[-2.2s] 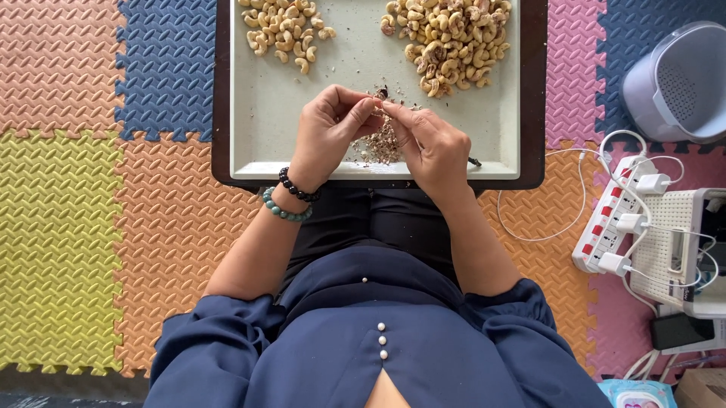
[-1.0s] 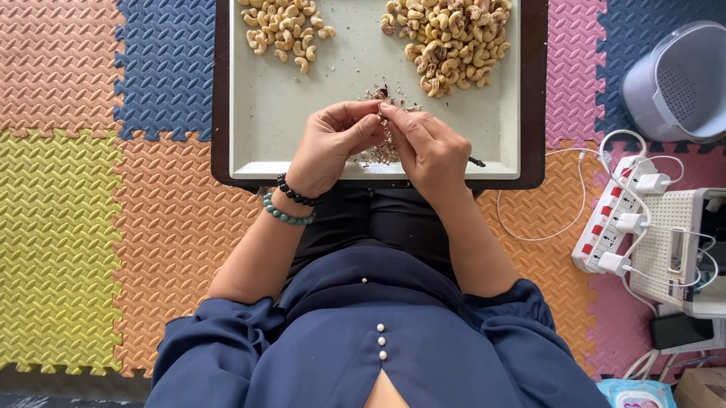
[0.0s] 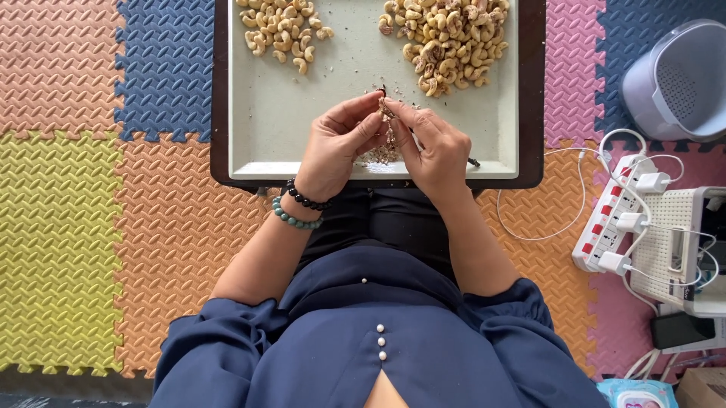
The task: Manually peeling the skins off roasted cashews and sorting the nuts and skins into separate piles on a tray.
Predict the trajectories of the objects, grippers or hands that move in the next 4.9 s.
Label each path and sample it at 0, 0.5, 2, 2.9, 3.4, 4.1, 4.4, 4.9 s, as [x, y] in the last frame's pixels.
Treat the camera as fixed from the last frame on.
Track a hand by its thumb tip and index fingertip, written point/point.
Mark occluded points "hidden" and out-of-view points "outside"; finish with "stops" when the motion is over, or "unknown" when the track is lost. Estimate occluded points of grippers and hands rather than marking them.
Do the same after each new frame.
right hand: [394, 119]/[384, 100] [395, 119]/[387, 108] [398, 117]/[388, 102] [398, 114]/[390, 104] [397, 116]/[388, 104] [404, 112]/[395, 101] [402, 121]/[392, 109] [394, 122]/[388, 114]

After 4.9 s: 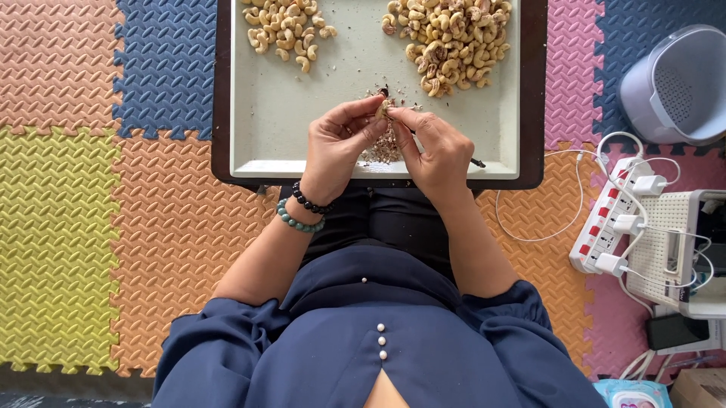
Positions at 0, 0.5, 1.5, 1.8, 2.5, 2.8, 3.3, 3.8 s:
cashew nut: hidden hidden hidden hidden [387, 70] [387, 104] [381, 112] [383, 113]
small bunch of unpeeled cashews: hidden hidden hidden hidden [327, 49] [328, 95] [320, 94] [325, 101]
left hand: [388, 125]/[378, 98] [388, 125]/[378, 103] [312, 28]/[317, 15] [385, 5]/outside [389, 78]/[392, 61] [389, 113]/[387, 96] [384, 113]/[382, 105] [386, 118]/[382, 110]
right hand: [395, 122]/[389, 114] [401, 120]/[388, 107] [398, 117]/[394, 103] [400, 118]/[394, 104] [414, 106]/[418, 84] [399, 116]/[393, 102] [391, 121]/[387, 111] [396, 117]/[387, 105]

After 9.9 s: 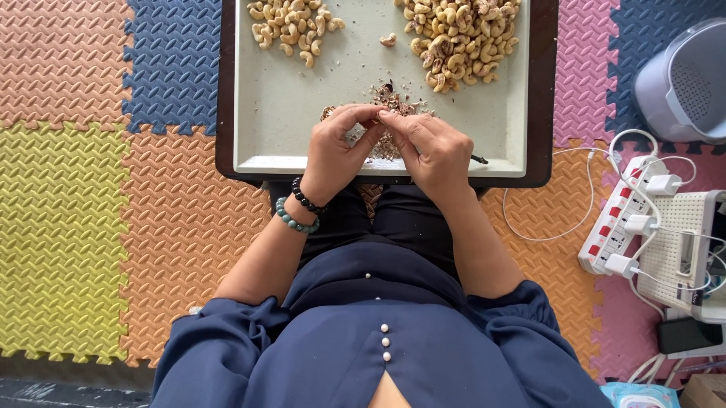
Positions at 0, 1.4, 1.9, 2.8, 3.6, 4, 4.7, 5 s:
left hand: [384, 125]/[384, 112] [383, 124]/[381, 112] [385, 129]/[380, 116] [370, 119]/[384, 108] stops

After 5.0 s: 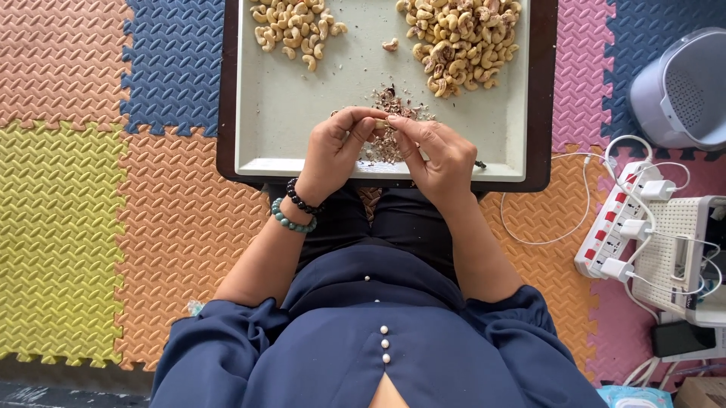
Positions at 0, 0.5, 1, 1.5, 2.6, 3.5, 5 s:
left hand: [373, 119]/[386, 115] [377, 122]/[385, 110] [389, 129]/[386, 107] [376, 119]/[382, 97] [372, 121]/[383, 110] [370, 119]/[383, 110] [372, 125]/[374, 102]

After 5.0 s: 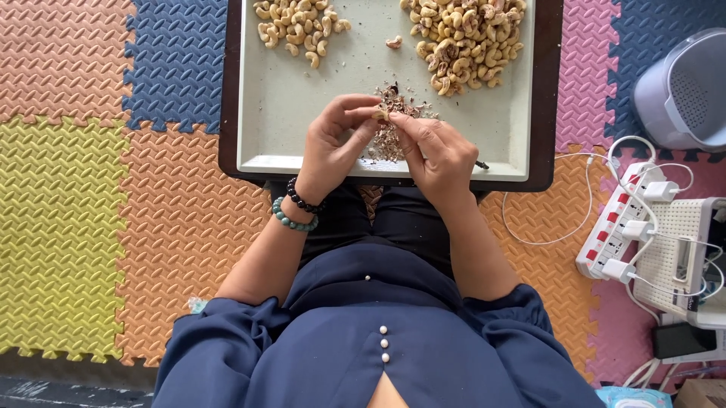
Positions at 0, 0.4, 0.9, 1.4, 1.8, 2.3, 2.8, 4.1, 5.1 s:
cashew nut: [381, 114] [385, 116] [384, 114] [384, 116] [383, 115] [383, 120] [351, 80] hidden hidden
cashew with patchy brown skin: [394, 42] [394, 42] [394, 42] [394, 42] [394, 42] [394, 42] [394, 42] [383, 104] [387, 109]
left hand: [374, 123]/[377, 100] [386, 130]/[382, 98] [389, 130]/[385, 107] [387, 131]/[382, 113] [390, 131]/[382, 110] [387, 132]/[382, 115] [351, 91]/[352, 79] [376, 109]/[380, 93] [387, 121]/[382, 104]
right hand: [397, 126]/[392, 116] [397, 124]/[394, 110] [395, 123]/[390, 106] [398, 125]/[389, 111] [394, 124]/[389, 109] [391, 124]/[384, 110] [415, 119]/[407, 103] [395, 118]/[392, 102] [401, 118]/[391, 103]

